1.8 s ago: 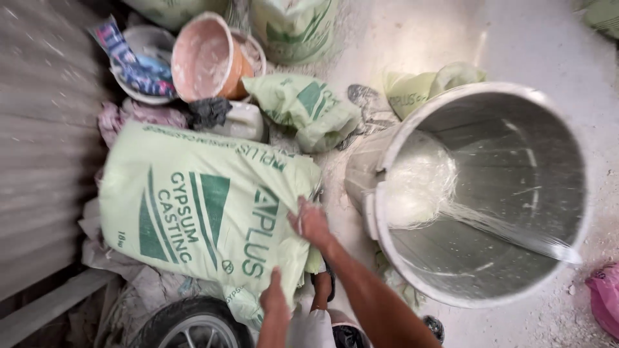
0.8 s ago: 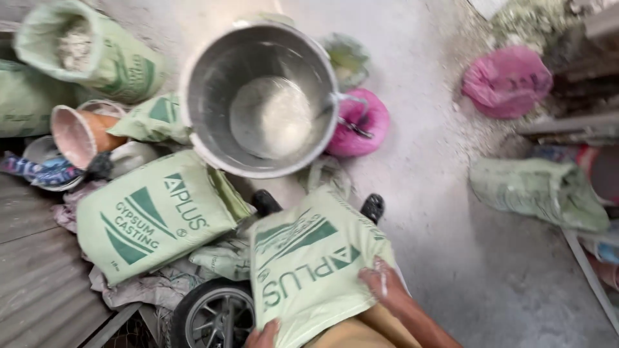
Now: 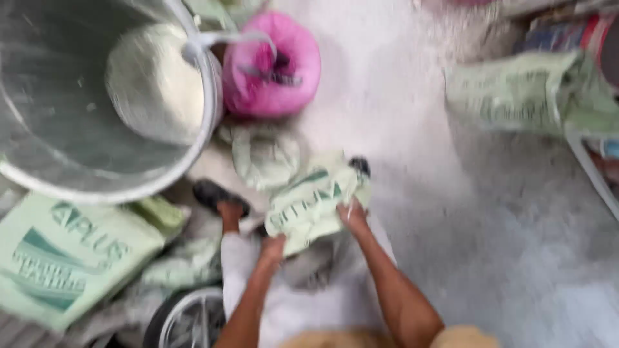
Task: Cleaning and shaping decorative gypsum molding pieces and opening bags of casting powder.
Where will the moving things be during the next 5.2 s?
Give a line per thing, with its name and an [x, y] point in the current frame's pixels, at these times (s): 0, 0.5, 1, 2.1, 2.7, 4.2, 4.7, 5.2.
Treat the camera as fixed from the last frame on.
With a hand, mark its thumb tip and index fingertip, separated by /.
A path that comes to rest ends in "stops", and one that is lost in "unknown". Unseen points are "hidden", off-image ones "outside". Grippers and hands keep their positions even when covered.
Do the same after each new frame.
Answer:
green APLUS gypsum casting bag: [314, 201] [323, 239] [321, 186] [312, 211] [307, 206] [337, 216] [324, 216] [334, 221]
knife with dark handle: [271, 76] [271, 76] [271, 76] [271, 76] [271, 76] [356, 260] [344, 259] [330, 245]
left hand: [288, 234]/[283, 240] [278, 290]/[285, 295] [288, 212]/[282, 218] [328, 229]/[318, 223] [314, 225]/[314, 231] [328, 246]/[331, 237] [315, 238]/[313, 234] [317, 241]/[311, 239]
right hand: [337, 204]/[352, 197] [377, 261]/[386, 253] [345, 197]/[350, 198] [347, 244]/[338, 251] [343, 148]/[343, 148] [344, 268]/[334, 267] [332, 265]/[323, 262] [320, 252]/[312, 254]

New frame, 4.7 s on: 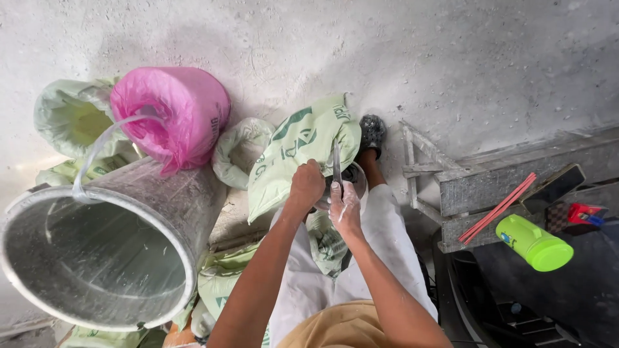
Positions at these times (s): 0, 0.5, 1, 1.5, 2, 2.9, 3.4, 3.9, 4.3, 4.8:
green APLUS gypsum casting bag: [303, 153] [306, 150] [302, 150] [294, 155] stops
knife with dark handle: [337, 169] [316, 173] [313, 181] [318, 181] [314, 207] [308, 189] [318, 199] [316, 189] [306, 190] [314, 210]
left hand: [320, 174]/[314, 173] [309, 181]/[309, 182] [307, 192]/[306, 197] [303, 193]/[303, 199] [306, 198]/[306, 204] [299, 210]/[302, 214] [285, 172]/[293, 175] [302, 189]/[297, 191] [298, 194]/[301, 196] [295, 204]/[297, 208]
right hand: [336, 184]/[334, 187] [316, 187]/[321, 192] [311, 198]/[317, 198] [315, 201]/[322, 199] [315, 218]/[318, 219] [312, 204]/[317, 209] [315, 215]/[314, 221] [314, 207]/[320, 206] [310, 206]/[316, 204] [320, 224]/[325, 218]

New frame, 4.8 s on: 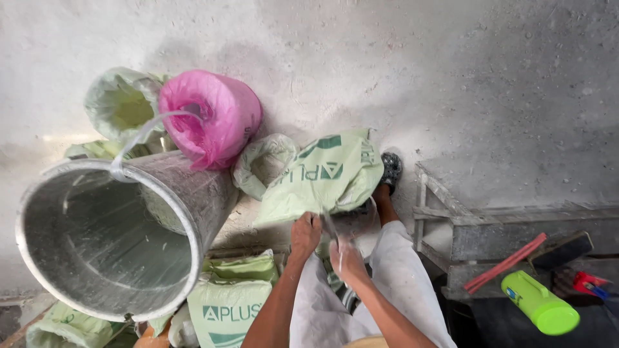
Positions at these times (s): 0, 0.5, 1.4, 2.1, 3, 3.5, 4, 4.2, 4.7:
green APLUS gypsum casting bag: [322, 174] [321, 176] [314, 179] [309, 179] [324, 175] stops
knife with dark handle: [331, 228] [319, 239] [331, 214] [338, 205] [315, 208] [313, 212] [318, 227] [320, 228] [309, 211]
left hand: [314, 218]/[314, 223] [310, 223]/[306, 228] [247, 269]/[227, 259] [294, 213]/[299, 208] [311, 210]/[308, 213] [308, 213]/[308, 216] [308, 217]/[307, 221] stops
right hand: [336, 241]/[339, 237] [317, 249]/[321, 252] [319, 229]/[324, 237] [316, 201]/[335, 207] [315, 222]/[321, 225] [313, 226]/[324, 230] [315, 238]/[327, 241] [317, 245]/[324, 243] [310, 223]/[322, 229]

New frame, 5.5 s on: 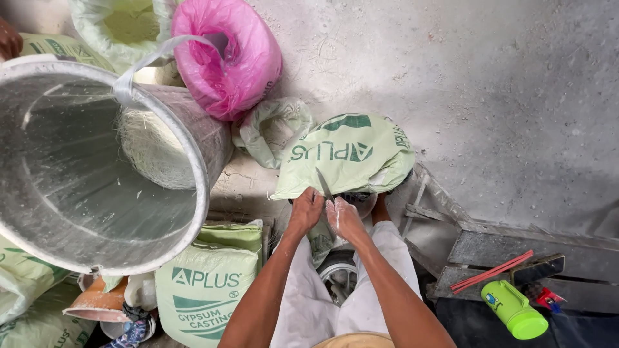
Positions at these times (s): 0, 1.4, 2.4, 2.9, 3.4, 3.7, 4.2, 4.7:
knife with dark handle: [326, 189] [323, 172] [320, 193] [319, 200] [320, 209] [320, 214] [348, 198] [309, 216]
thin white stitching string: hidden hidden hidden [300, 204] [281, 197] [259, 228] hidden hidden
left hand: [321, 197]/[318, 203] [304, 176]/[311, 181] [304, 190]/[311, 196] [288, 196]/[294, 201] [276, 201]/[279, 205] [233, 242]/[233, 250] unknown
right hand: [326, 202]/[333, 210] [325, 187]/[327, 200] [318, 207]/[327, 210] [318, 218]/[323, 222] [319, 265]/[324, 273] [316, 230]/[318, 238] [334, 199]/[337, 207] [299, 218]/[298, 230]

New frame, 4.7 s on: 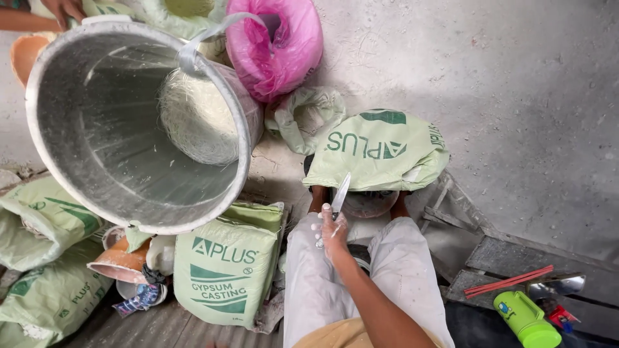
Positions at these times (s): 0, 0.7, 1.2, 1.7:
knife with dark handle: [339, 200] [378, 208] [342, 210] [379, 205]
left hand: [226, 321]/[220, 323] [319, 174]/[314, 183] [275, 248]/[272, 262] [204, 293]/[195, 281]
right hand: [329, 200]/[325, 212] [368, 211]/[363, 222] [335, 209]/[334, 214] [365, 205]/[362, 213]

